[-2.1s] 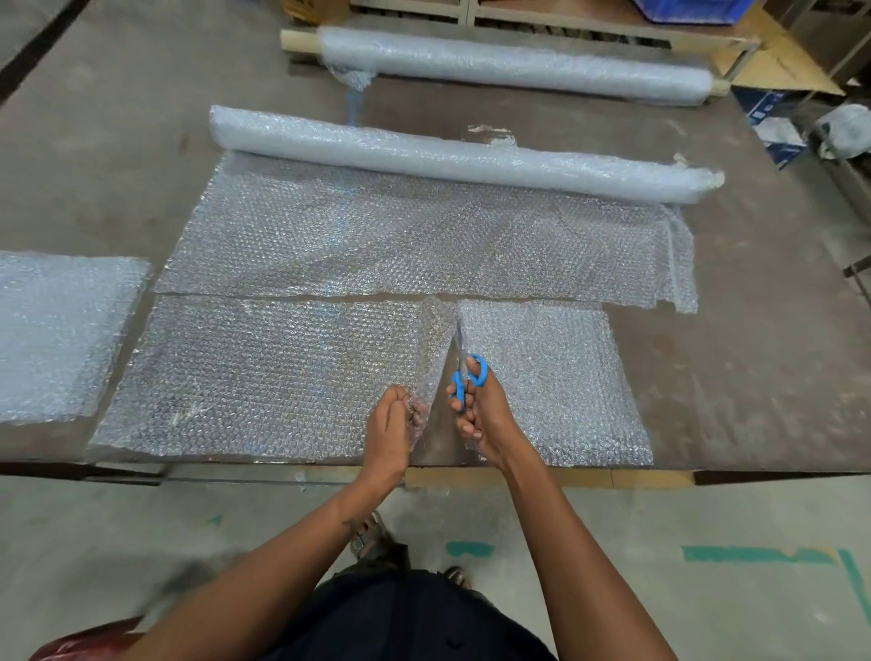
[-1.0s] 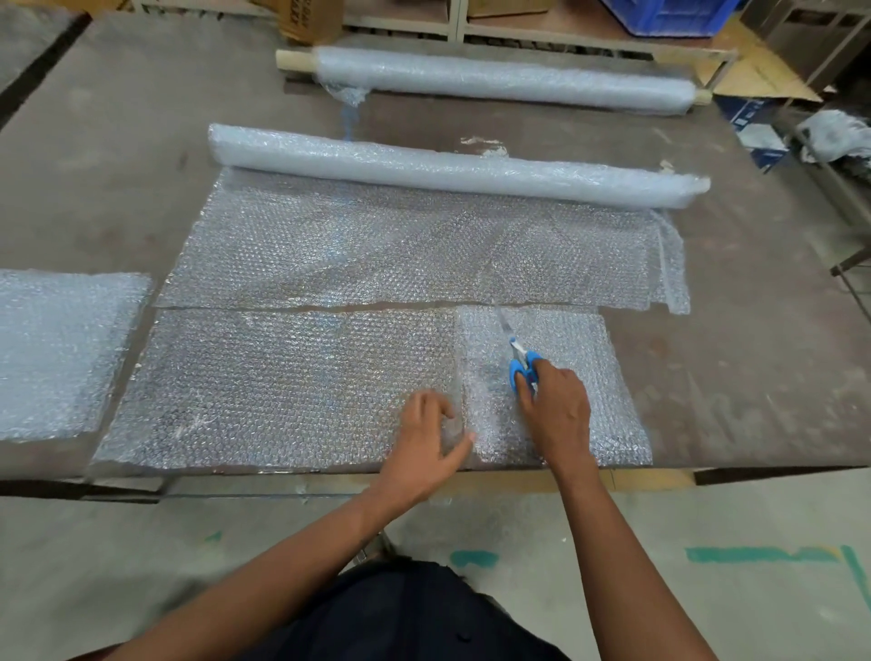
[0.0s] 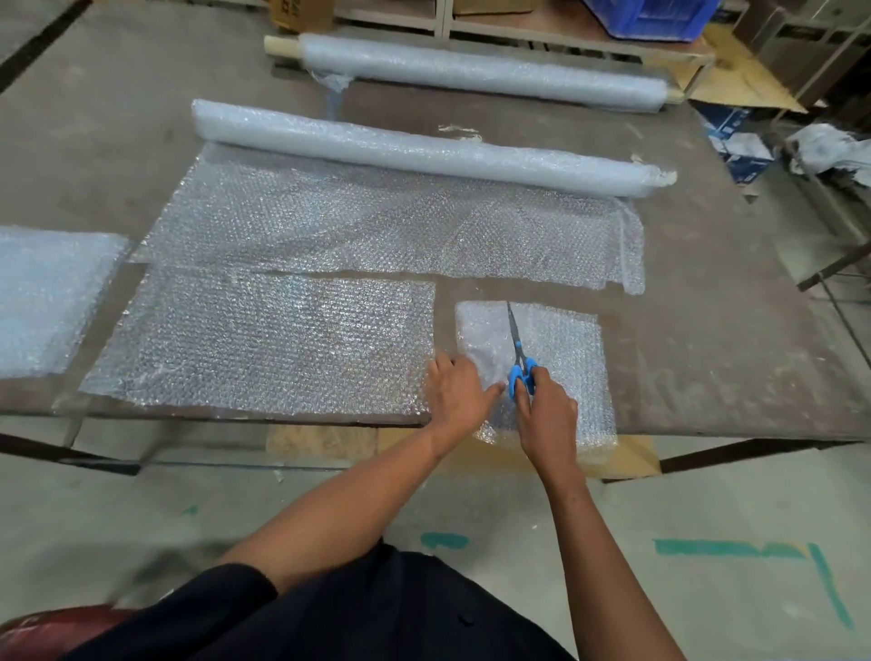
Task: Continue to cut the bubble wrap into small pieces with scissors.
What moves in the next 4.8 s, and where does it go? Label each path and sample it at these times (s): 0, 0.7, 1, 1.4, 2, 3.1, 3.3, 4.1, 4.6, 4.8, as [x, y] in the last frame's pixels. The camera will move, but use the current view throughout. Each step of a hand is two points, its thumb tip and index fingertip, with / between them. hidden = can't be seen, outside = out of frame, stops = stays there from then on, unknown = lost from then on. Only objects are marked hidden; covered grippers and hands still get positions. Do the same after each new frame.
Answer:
blue-handled scissors: [520, 358] [411, 322] [342, 316] [344, 333] [367, 312] [334, 324] [314, 323] [221, 466] [222, 456] [223, 437]
stack of bubble wrap squares: [536, 375] [428, 352] [380, 350] [373, 343] [390, 325] [360, 346] stops
single-layer bubble wrap strip: [275, 342] [275, 342] [275, 342] [275, 342] [275, 342] [275, 342] [275, 342] [243, 330] [247, 333] [248, 335]
left hand: [507, 381]/[472, 369] [401, 342]/[385, 326] [340, 341]/[337, 324] [325, 350]/[334, 300] [323, 340]/[338, 307] [279, 359]/[288, 316] [254, 350]/[258, 319] [227, 413]/[228, 406] [228, 403]/[227, 399] [226, 401]/[225, 398]
right hand: [521, 378]/[528, 375] [404, 346]/[417, 341] [335, 343]/[351, 335] [337, 350]/[362, 350] [347, 330]/[369, 323] [331, 344]/[348, 342] [305, 349]/[312, 354] [216, 464]/[203, 513] [202, 453]/[200, 499] [212, 436]/[199, 481]

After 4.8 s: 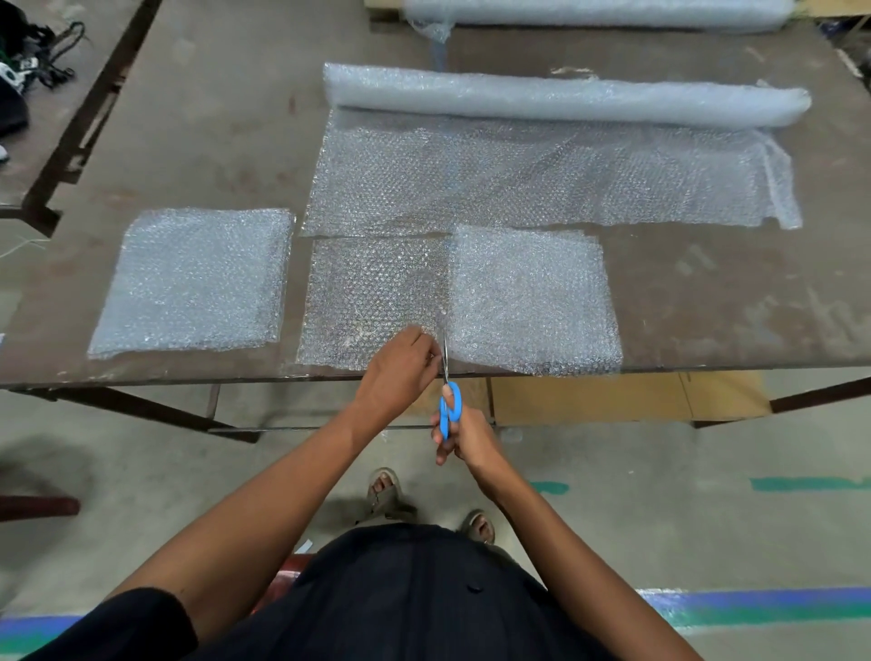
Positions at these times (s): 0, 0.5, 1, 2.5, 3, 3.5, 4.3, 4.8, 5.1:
blue-handled scissors: [448, 388] [449, 391] [446, 364] [441, 329] [442, 308] [445, 300] [441, 277] stops
left hand: [435, 356]/[431, 354] [426, 344]/[419, 345] [425, 347]/[421, 348] [396, 327]/[395, 337] [397, 326]/[395, 340] [386, 327]/[390, 339] [387, 322]/[388, 334] [378, 322]/[386, 337] [375, 325]/[383, 338]
right hand: [442, 388]/[431, 429] [440, 391]/[428, 431] [441, 365]/[430, 400] [440, 325]/[426, 363] [433, 311]/[428, 338] [444, 292]/[431, 330] [440, 270]/[430, 306] [440, 272]/[428, 308] [438, 265]/[425, 302]

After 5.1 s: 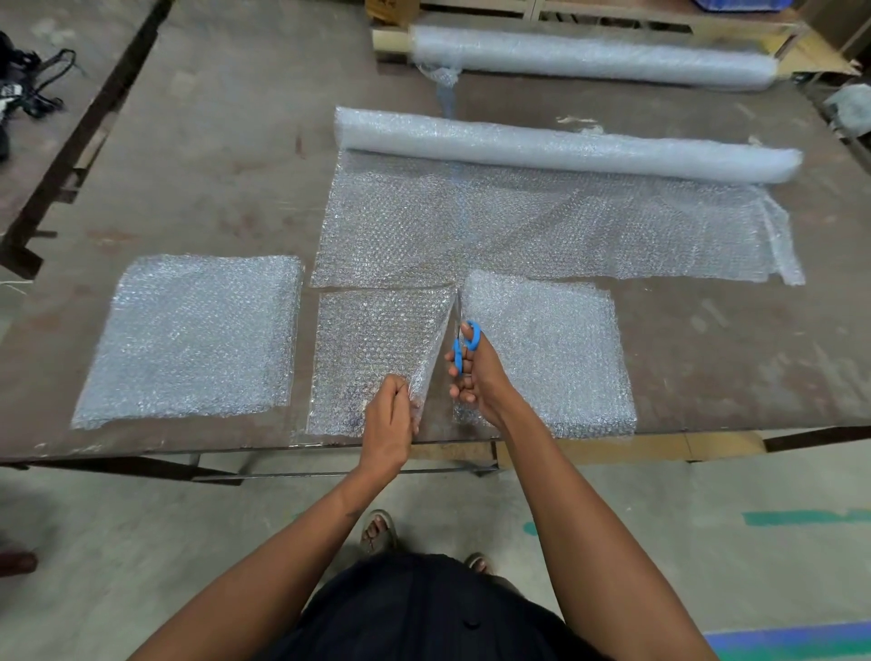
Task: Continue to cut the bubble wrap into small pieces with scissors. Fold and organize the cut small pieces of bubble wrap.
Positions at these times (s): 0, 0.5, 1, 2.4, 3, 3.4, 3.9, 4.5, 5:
blue-handled scissors: [461, 334] [461, 327] [504, 336] [653, 331] stops
stack of bubble wrap squares: [547, 352] [547, 352] [544, 356] [558, 353] [544, 354] [566, 327] [470, 316] [395, 360] [389, 362]
left hand: [396, 390]/[405, 404] [401, 388]/[407, 401] [483, 388]/[469, 366] [609, 330]/[597, 315] [521, 360]/[477, 335] [501, 323]/[476, 325] [412, 302]/[401, 303] [341, 359]/[299, 315] [355, 333]/[323, 345]
right hand: [463, 326]/[447, 363] [456, 325]/[446, 351] [501, 350]/[508, 374] [668, 341]/[681, 338] [567, 356]/[588, 361] [601, 301]/[598, 297] [500, 304]/[528, 269] [444, 348]/[479, 320] [431, 349]/[453, 348]

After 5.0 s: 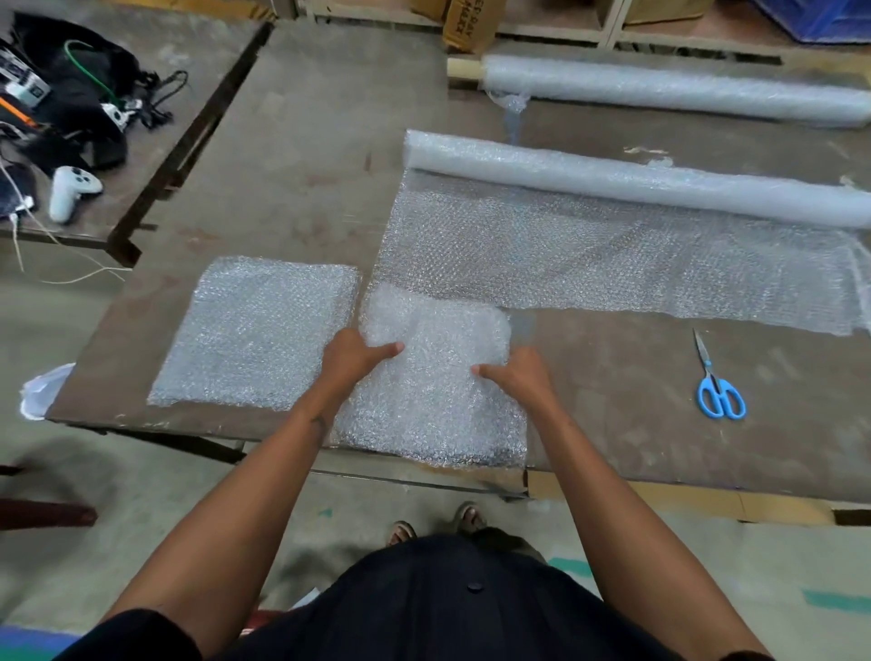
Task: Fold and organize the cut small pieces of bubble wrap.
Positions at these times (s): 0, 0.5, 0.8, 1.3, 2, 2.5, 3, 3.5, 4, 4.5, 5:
stack of bubble wrap squares: [433, 377] [387, 358] [286, 322] [256, 324] [301, 325] [487, 327] [601, 339] [568, 370] stops
folded bubble wrap piece: hidden hidden hidden hidden hidden hidden hidden hidden [564, 361] [571, 368] [578, 377]
left hand: [403, 346]/[372, 354] [351, 316]/[318, 307] [260, 279]/[230, 282] [228, 283]/[186, 303] [277, 293]/[288, 298] [451, 303]/[466, 301] [539, 321]/[535, 319] [507, 334]/[485, 298] [523, 313]/[496, 297] [577, 339]/[585, 294] [533, 317]/[539, 306]
right hand: [475, 369]/[497, 371] [423, 338]/[443, 324] [329, 301]/[371, 299] [299, 313]/[343, 316] [352, 325]/[375, 316] [555, 322]/[532, 321] [648, 318]/[640, 311] [615, 349]/[648, 345] [615, 321]/[630, 316] [625, 332]/[629, 328] [668, 349]/[656, 342]

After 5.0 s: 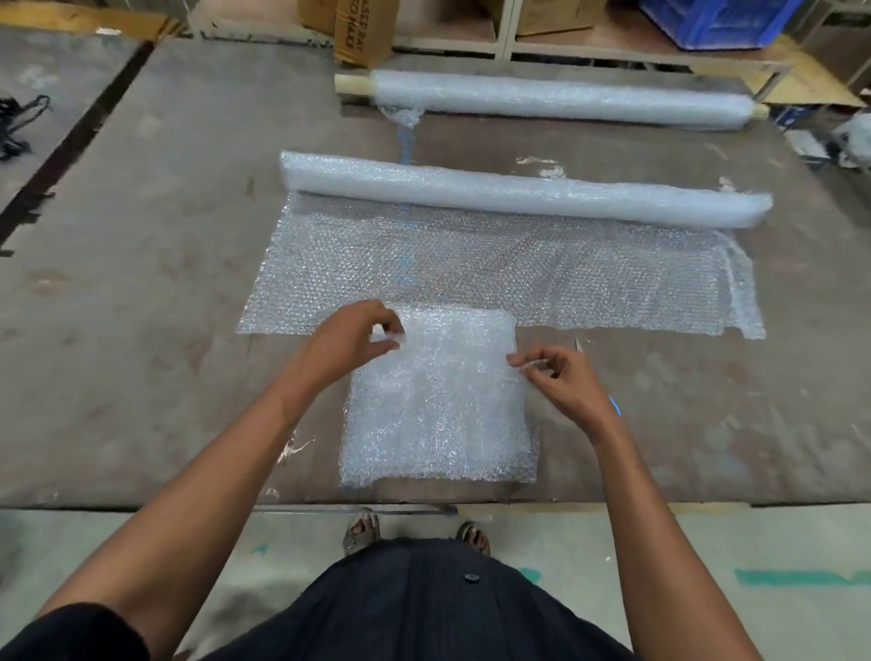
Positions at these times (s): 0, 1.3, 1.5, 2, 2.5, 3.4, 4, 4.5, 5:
folded bubble wrap piece: [441, 406] [446, 434] [443, 434] [443, 431] [440, 428] [403, 406] [275, 382] [260, 384] [258, 387]
left hand: [395, 346]/[398, 335] [379, 452]/[391, 446] [382, 460]/[393, 449] [386, 378]/[369, 397] [381, 378]/[373, 390] [342, 394]/[344, 391] [189, 402]/[151, 376] [227, 407]/[207, 372] [232, 402]/[197, 360]
right hand: [529, 370]/[515, 364] [544, 449]/[526, 428] [549, 460]/[522, 442] [536, 399]/[536, 426] [520, 399]/[526, 403] [471, 388]/[479, 350] [330, 370]/[341, 327] [269, 397]/[271, 362] [307, 387]/[318, 350]

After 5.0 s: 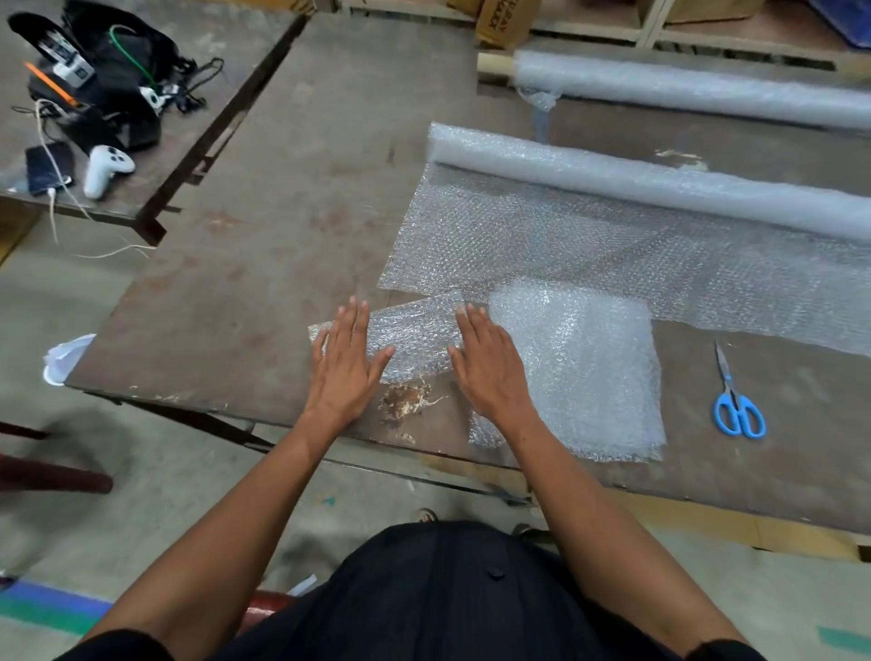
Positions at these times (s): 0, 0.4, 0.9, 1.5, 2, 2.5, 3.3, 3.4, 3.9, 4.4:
bubble wrap square: hidden hidden hidden [574, 372] [578, 370] [578, 371] [587, 375] [587, 376] [583, 381] [582, 397]
left hand: [388, 346]/[361, 303] [521, 347]/[509, 319] [537, 325]/[505, 306] [564, 310]/[535, 287] [548, 301]/[552, 288] [541, 291]/[548, 271] [632, 328]/[634, 319] [630, 332]/[638, 313] [600, 326]/[605, 320] [554, 340]/[563, 326]
right hand: [454, 345]/[463, 312] [545, 360]/[549, 330] [633, 341]/[650, 322] [635, 333]/[657, 316] [641, 322]/[652, 312] [652, 311]/[661, 305] [661, 333]/[667, 334] [658, 336]/[665, 336] [659, 355]/[658, 343] [684, 387]/[674, 370]

